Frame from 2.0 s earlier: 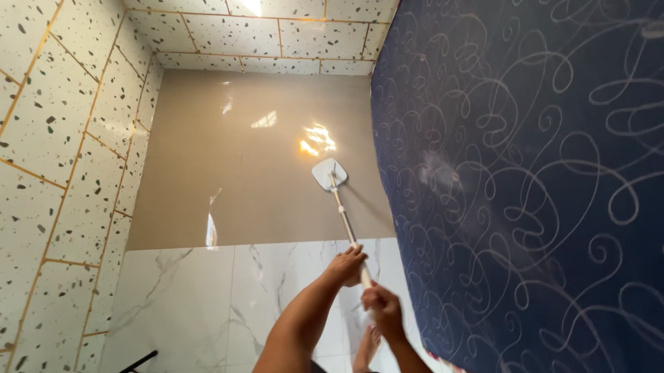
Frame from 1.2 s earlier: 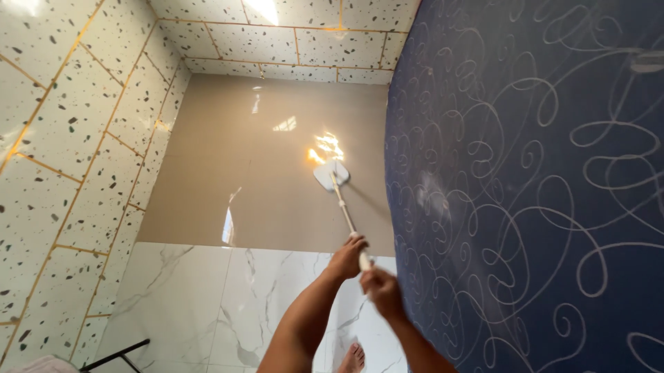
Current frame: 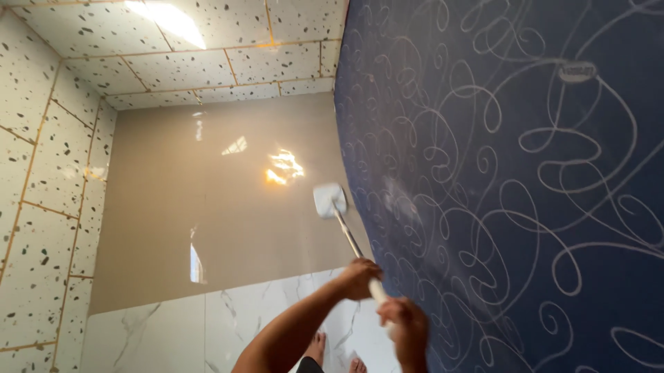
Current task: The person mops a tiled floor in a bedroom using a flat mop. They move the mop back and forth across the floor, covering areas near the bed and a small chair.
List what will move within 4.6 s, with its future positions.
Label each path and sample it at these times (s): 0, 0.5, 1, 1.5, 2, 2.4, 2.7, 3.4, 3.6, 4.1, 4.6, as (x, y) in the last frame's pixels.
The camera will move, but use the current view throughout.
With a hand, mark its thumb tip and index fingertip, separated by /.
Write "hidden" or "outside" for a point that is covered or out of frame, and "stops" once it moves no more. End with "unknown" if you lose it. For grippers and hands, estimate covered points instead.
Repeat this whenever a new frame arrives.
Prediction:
white flat mop: (354, 243) (343, 215) (347, 242) (360, 267) (413, 362) outside outside outside outside (389, 369) outside
left hand: (375, 294)/(378, 282) (363, 261)/(365, 251) (377, 284)/(372, 276) (386, 329)/(382, 302) outside outside outside outside outside outside outside
right hand: (393, 303)/(386, 316) (371, 264)/(365, 278) (379, 291)/(378, 308) (389, 340)/(384, 360) outside outside outside outside outside outside outside

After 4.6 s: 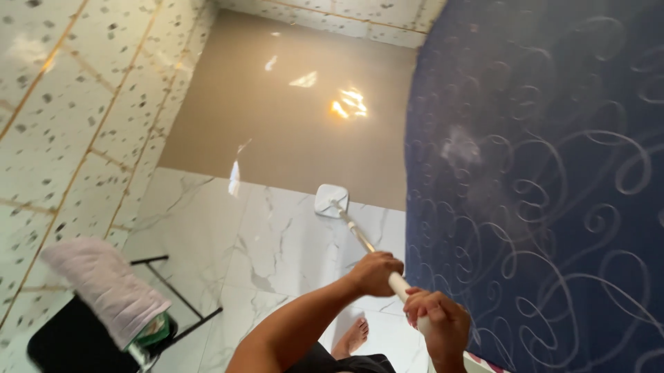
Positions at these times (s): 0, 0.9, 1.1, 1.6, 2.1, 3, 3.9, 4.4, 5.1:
white flat mop: (365, 242) (261, 228) (248, 224) (211, 228) (174, 252) (123, 255) (80, 263) (117, 206) (122, 198)
left hand: (399, 285)/(397, 278) (302, 263)/(300, 257) (286, 262)/(287, 254) (264, 244)/(259, 242) (231, 248)/(220, 259) (191, 234)/(188, 247) (147, 252)/(143, 255) (178, 196)/(171, 200) (180, 193)/(177, 189)
right hand: (429, 301)/(423, 316) (309, 277)/(299, 294) (285, 277)/(282, 294) (264, 248)/(262, 266) (214, 268)/(219, 281) (166, 245)/(182, 259) (144, 263)/(142, 268) (165, 206)/(169, 211) (167, 179)/(180, 189)

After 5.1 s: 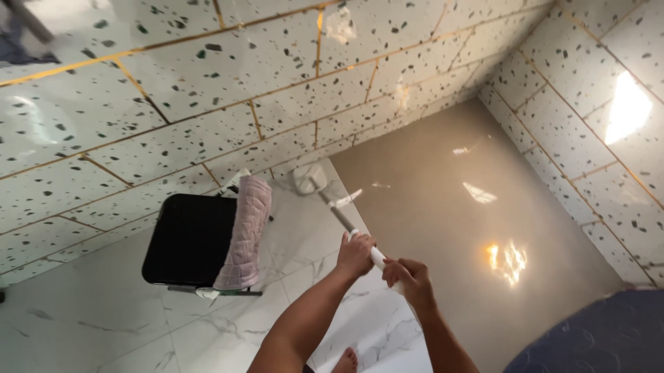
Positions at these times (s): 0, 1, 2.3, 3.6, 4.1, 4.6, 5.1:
white flat mop: (345, 222) (316, 232) (326, 228) outside (253, 339) outside (267, 364)
left hand: (374, 254)/(375, 247) (344, 270)/(342, 265) (335, 279)/(339, 267) outside outside/(287, 372) outside outside
right hand: (395, 263)/(394, 280) (353, 281)/(346, 301) (320, 287)/(317, 298) outside outside outside outside

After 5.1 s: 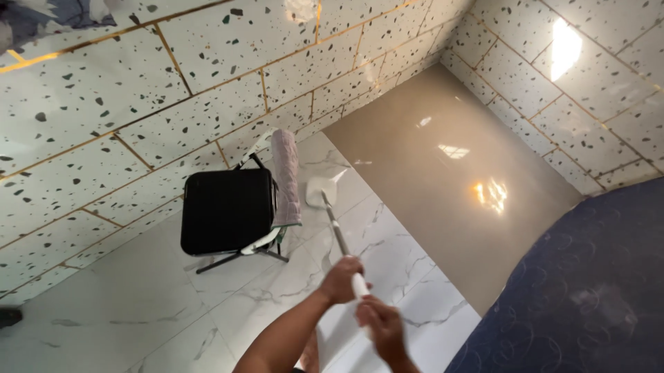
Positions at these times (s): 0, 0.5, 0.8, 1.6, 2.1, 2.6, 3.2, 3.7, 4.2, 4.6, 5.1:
white flat mop: (341, 240) (351, 292) (350, 303) (300, 282) (304, 292) (325, 293) (346, 285) (362, 355) (389, 363) outside outside
left hand: (369, 285)/(357, 276) (361, 330)/(359, 323) (363, 349)/(358, 340) (317, 328)/(314, 319) (318, 338)/(313, 331) (332, 343)/(333, 324) (332, 325)/(343, 305) outside outside outside outside
right hand: (366, 306)/(361, 321) (366, 372)/outside outside (302, 364)/outside (304, 372)/(286, 371) (318, 366)/(308, 364) (310, 339)/(298, 350) outside outside outside outside

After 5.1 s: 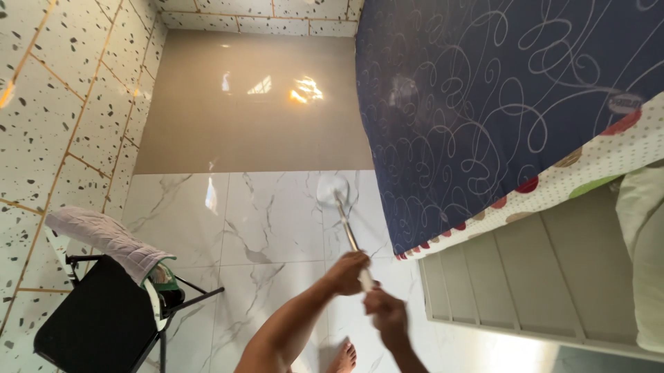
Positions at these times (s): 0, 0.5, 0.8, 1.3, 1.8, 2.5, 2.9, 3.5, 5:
white flat mop: (351, 236) (376, 231) (365, 221) (359, 196) (340, 154) (311, 149) (359, 184) (365, 192) (386, 296)
left hand: (376, 287)/(367, 264) (397, 272)/(396, 264) (388, 272)/(378, 255) (379, 242)/(382, 234) (358, 199)/(357, 190) (331, 195)/(328, 186) (381, 224)/(379, 217) (374, 243)/(376, 228) (411, 338)/(412, 331)
right hand: (375, 296)/(370, 312) (414, 284)/(405, 295) (387, 289)/(385, 300) (395, 251)/(390, 263) (363, 191)/(359, 202) (320, 195)/(319, 207) (389, 221)/(382, 234) (374, 248)/(373, 257) (459, 365)/outside

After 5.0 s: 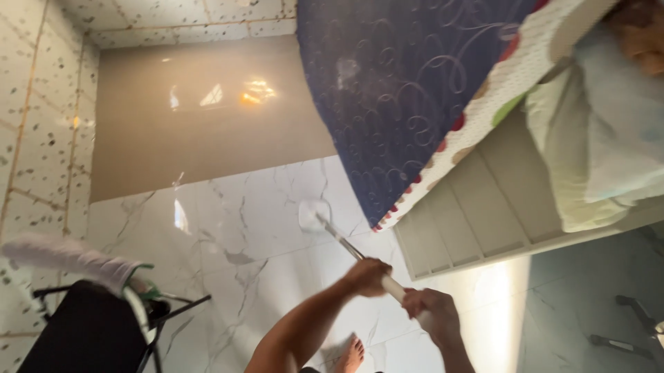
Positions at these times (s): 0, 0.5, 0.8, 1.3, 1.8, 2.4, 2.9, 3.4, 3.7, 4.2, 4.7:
white flat mop: (356, 254) (287, 258) (270, 268) (304, 249) (331, 209) (303, 247) (264, 255) (223, 271) (186, 263) (132, 277) (94, 251)
left hand: (386, 289)/(386, 282) (324, 288)/(318, 282) (319, 296)/(313, 291) (346, 279)/(342, 274) (354, 253)/(358, 235) (346, 257)/(339, 257) (307, 272)/(299, 264) (281, 274)/(272, 272) (247, 270)/(239, 269) (204, 255)/(198, 259) (148, 261)/(125, 252)
right hand: (426, 294)/(418, 312) (338, 291)/(331, 305) (320, 301)/(318, 324) (364, 281)/(362, 302) (377, 256)/(373, 270) (357, 259)/(363, 279) (315, 276)/(323, 295) (285, 277)/(291, 295) (248, 277)/(258, 291) (182, 244)/(196, 261) (127, 244)/(143, 251)

